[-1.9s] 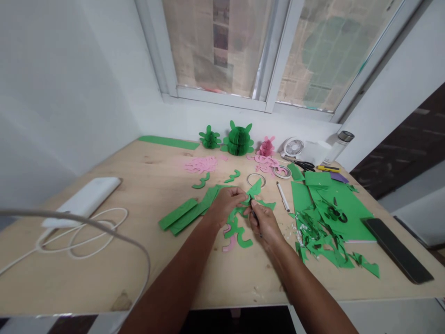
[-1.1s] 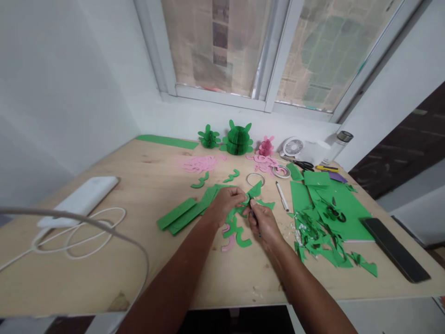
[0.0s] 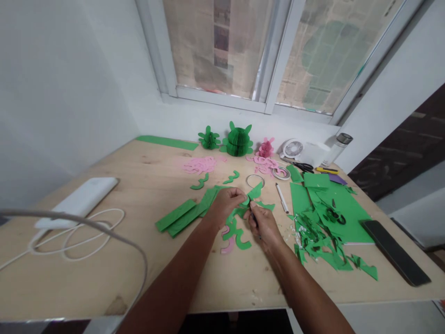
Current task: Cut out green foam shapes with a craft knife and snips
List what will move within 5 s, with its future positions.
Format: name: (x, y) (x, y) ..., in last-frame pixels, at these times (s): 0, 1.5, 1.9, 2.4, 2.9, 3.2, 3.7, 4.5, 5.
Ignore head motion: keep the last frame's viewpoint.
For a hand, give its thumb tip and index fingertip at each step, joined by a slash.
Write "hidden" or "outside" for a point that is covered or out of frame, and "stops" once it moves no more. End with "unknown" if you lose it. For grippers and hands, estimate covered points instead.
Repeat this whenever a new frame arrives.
green foam cutout piece: (253, 194) (255, 194) (254, 194) (259, 201) (262, 197) (260, 196) (255, 200) (253, 190) (251, 186)
small black snips: (252, 213) (254, 208) (272, 199) (280, 197) (279, 197) (276, 200) (274, 200) (267, 201) (259, 205)
right hand: (250, 201)/(246, 218) (255, 199)/(246, 216) (263, 195)/(260, 202) (268, 195)/(274, 203) (267, 195)/(271, 202) (265, 196)/(269, 205) (263, 197)/(264, 204) (257, 200)/(257, 206) (262, 196)/(253, 209)

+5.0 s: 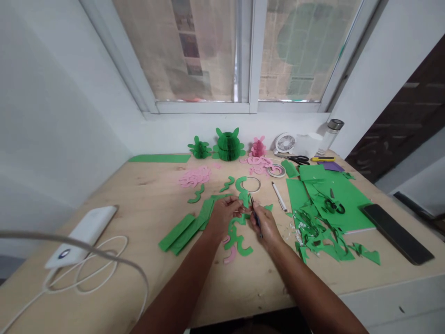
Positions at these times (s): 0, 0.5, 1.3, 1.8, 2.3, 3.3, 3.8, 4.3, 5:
small black snips: (254, 211) (249, 215) (247, 218) stops
right hand: (255, 202)/(250, 215) (247, 205)/(243, 217) (245, 208)/(249, 225) (244, 208)/(243, 222) stops

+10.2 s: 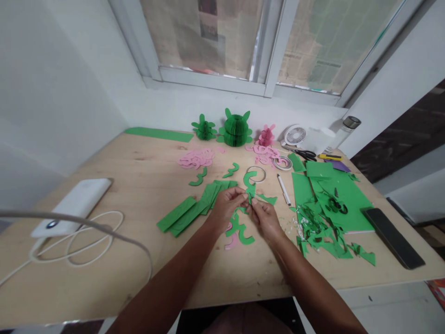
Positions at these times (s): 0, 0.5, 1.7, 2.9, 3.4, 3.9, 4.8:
green foam cutout piece: (250, 187) (250, 187) (256, 196) (256, 197) (256, 196) (253, 194) (250, 190)
small black snips: (252, 209) (252, 209) hidden (271, 197) (268, 197) (265, 196) (253, 207)
left hand: (249, 196)/(246, 200) (249, 196)/(246, 199) (256, 209)/(251, 209) (251, 204)/(247, 205) (251, 204)/(250, 201) (250, 200)/(246, 202) (247, 196)/(242, 198)

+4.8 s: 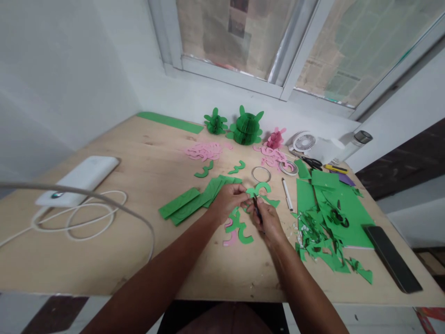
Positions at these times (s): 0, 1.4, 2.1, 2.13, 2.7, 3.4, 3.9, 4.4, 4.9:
right hand: (259, 197)/(249, 211) (258, 197)/(249, 212) (257, 197)/(250, 213) (257, 197)/(250, 213) (256, 198)/(258, 218) (256, 197)/(256, 218) (256, 197)/(256, 218) (257, 197)/(252, 215) (257, 197)/(252, 216)

